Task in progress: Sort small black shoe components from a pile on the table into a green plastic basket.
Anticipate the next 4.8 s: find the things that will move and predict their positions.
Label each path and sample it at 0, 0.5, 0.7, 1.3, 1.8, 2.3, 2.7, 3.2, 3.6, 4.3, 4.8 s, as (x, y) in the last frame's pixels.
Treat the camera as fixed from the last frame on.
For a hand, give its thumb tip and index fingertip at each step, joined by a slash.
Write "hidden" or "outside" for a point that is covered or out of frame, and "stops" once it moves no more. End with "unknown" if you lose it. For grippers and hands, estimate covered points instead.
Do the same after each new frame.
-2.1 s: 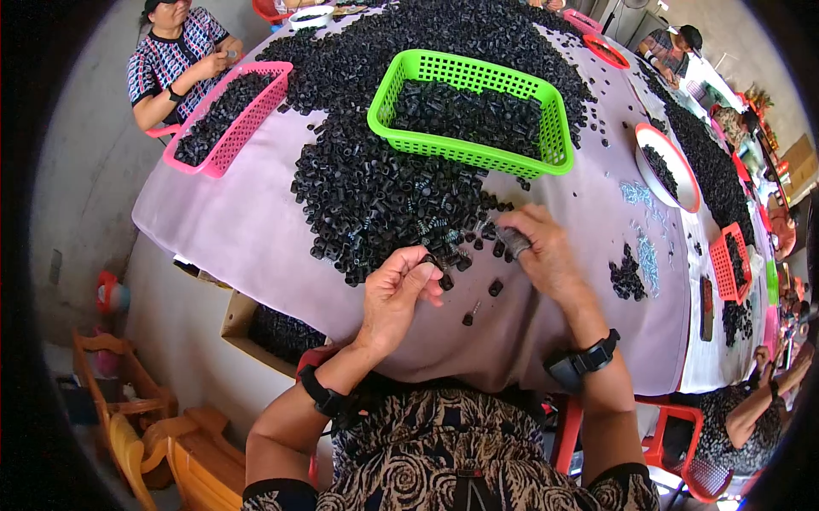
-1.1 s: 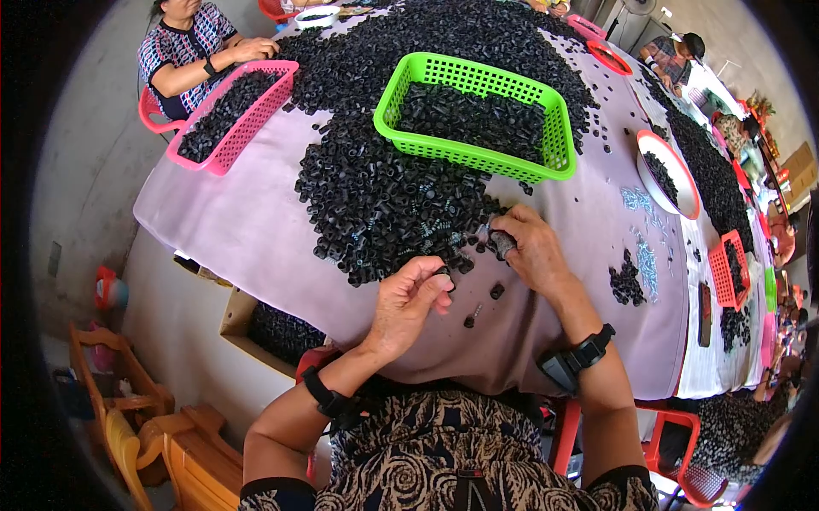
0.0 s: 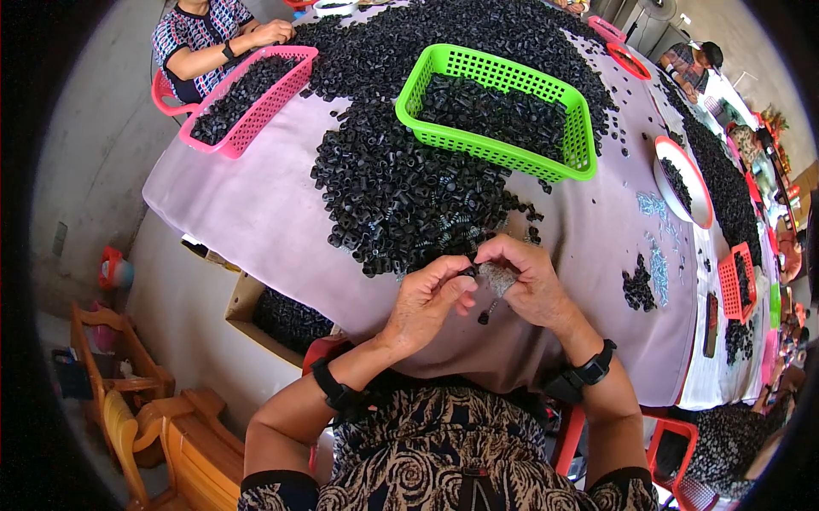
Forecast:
left hand: (464, 280)/(472, 267) (467, 285)/(473, 273) (464, 286)/(470, 270) (466, 281)/(472, 267) (467, 285)/(476, 266) (487, 317)/(499, 298) (482, 309)/(491, 277) (470, 292)/(476, 271) (455, 273)/(461, 262) (465, 281)/(470, 271) (477, 299)/(488, 280)
right hand: (487, 272)/(486, 259) (475, 284)/(483, 268) (479, 284)/(484, 271) (482, 279)/(478, 262) (497, 255)/(481, 293) (478, 294)/(485, 324) (484, 291)/(492, 316) (572, 152)/(550, 197) (541, 196)/(536, 198) (535, 268)/(526, 251) (488, 291)/(479, 282)

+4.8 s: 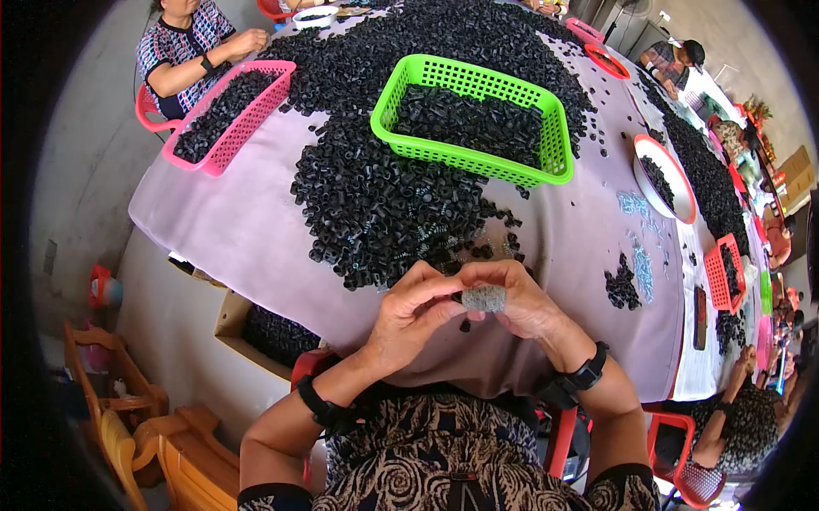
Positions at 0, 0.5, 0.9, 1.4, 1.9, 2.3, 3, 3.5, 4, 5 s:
small black plastic component: (466, 326) (466, 326) (466, 326) (466, 326) (466, 326) (466, 326) (466, 326) (466, 326) (463, 310) (456, 278)
small black plastic component: (457, 296) (451, 287) (451, 286) (448, 280) (445, 278) (440, 276) (438, 277) (439, 273) (438, 273) (448, 283)
left hand: (456, 308)/(466, 288) (449, 295)/(457, 286) (449, 294)/(457, 282) (447, 291)/(454, 275) (445, 288)/(452, 276) (439, 284)/(447, 274) (436, 283)/(446, 274) (435, 281)/(442, 267) (436, 280)/(443, 270) (449, 292)/(455, 280)
right hand: (466, 299)/(457, 291) (510, 254)/(490, 237) (507, 256)/(492, 239) (461, 277)/(461, 265) (457, 278)/(456, 263) (453, 280)/(450, 264) (454, 284)/(446, 268) (491, 289)/(479, 280) (481, 339)/(470, 328) (476, 278)/(461, 261)

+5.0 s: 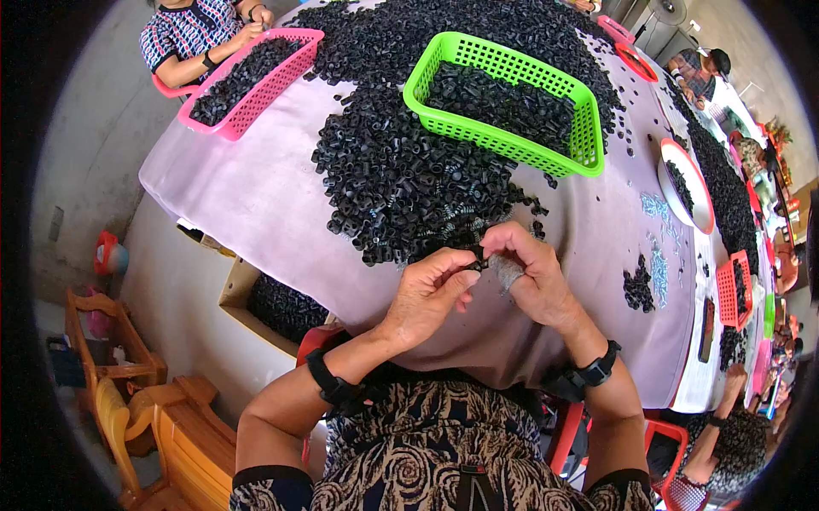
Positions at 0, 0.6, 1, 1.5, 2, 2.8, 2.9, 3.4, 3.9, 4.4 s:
small black plastic component: (481, 262) (477, 264) (477, 266) (476, 267) (479, 278) (484, 281) (486, 287) hidden hidden hidden
small black plastic component: (472, 266) (471, 267) (469, 267) (468, 268) (473, 278) (477, 280) (479, 286) hidden hidden hidden
left hand: (472, 276)/(479, 263) (470, 276)/(478, 264) (468, 275)/(477, 264) (469, 275)/(476, 265) (472, 287)/(481, 277) (474, 284)/(482, 272) (475, 290)/(487, 277) (484, 306)/(497, 287) (476, 294)/(482, 251) (451, 263)/(459, 249)
right hand: (501, 264)/(488, 244) (492, 268)/(485, 251) (491, 272)/(489, 264) (493, 281)/(490, 267) (491, 290)/(493, 278) (497, 294)/(491, 293) (495, 298)/(489, 300) (484, 297)/(468, 308) (495, 268)/(503, 293) (560, 178)/(544, 180)

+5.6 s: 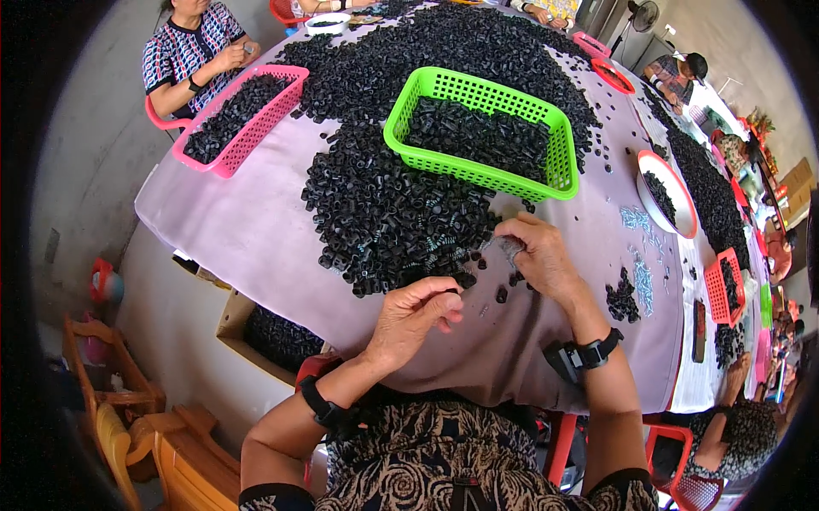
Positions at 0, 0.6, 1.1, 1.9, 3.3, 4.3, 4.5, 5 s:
small black plastic component: (453, 291) (453, 294) (451, 286) (445, 285) (451, 290) (442, 278) (442, 278) (451, 288)
left hand: (448, 297)/(458, 288) (454, 299)/(462, 290) (449, 296)/(455, 283) (446, 294)/(450, 281) (448, 294)/(457, 290) (436, 284)/(443, 270) (437, 285)/(444, 269) (448, 294)/(455, 285)
right hand: (516, 252)/(503, 233) (512, 255)/(502, 238) (459, 282)/(460, 276) (455, 282)/(460, 274) (460, 295)/(459, 282) (498, 253)/(494, 233) (511, 249)/(502, 234) (499, 275)/(483, 259)

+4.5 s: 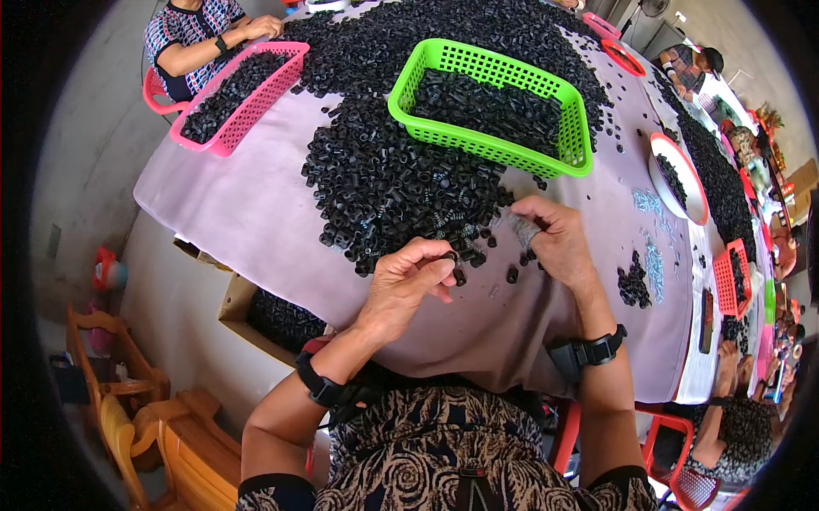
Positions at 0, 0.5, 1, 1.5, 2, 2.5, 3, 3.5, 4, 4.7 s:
small black plastic component: (450, 257) (460, 267) (461, 266) (457, 266) (453, 271) (451, 266) (462, 280) hidden hidden hidden
left hand: (445, 264)/(453, 247) (457, 274)/(464, 264) (458, 276)/(465, 262) (455, 275)/(461, 261) (451, 276)/(456, 266) (452, 275)/(459, 268) (457, 287)/(464, 279) (467, 303)/(477, 286) (463, 301)/(474, 281) (450, 280)/(459, 260)
right hand: (523, 228)/(514, 212) (510, 254)/(494, 237) (483, 262)/(479, 249) (462, 268)/(467, 257) (468, 271)/(465, 262) (474, 270)/(465, 260) (475, 279)/(473, 281) (465, 295)/(466, 313) (461, 277)/(464, 301) (580, 122)/(547, 163)

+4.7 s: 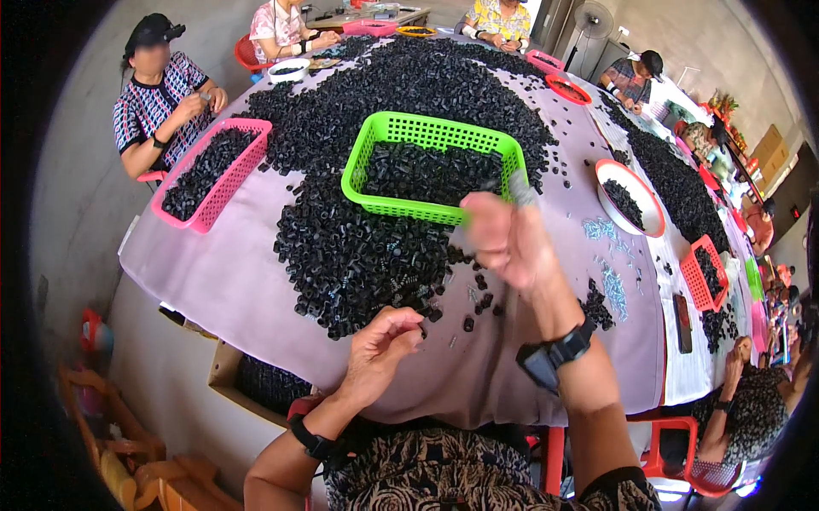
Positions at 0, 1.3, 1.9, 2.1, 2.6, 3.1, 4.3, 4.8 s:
small black plastic component: (468, 323) (444, 343) (424, 325) (423, 323) (433, 330) (428, 327) (427, 329) (420, 323)
left hand: (412, 334)/(417, 316) (437, 350)/(443, 322) (423, 334)/(428, 321) (421, 332)/(426, 319) (434, 340)/(438, 327) (427, 337)/(433, 325) (426, 337)/(431, 327) (420, 333)/(423, 321)
right hand: (510, 177)/(484, 220) (447, 344)/(444, 335) (471, 350)/(458, 344) (464, 350)/(453, 342) (444, 327)/(440, 316) (441, 332)/(437, 317) (441, 339)/(432, 321) (485, 293)/(480, 273)

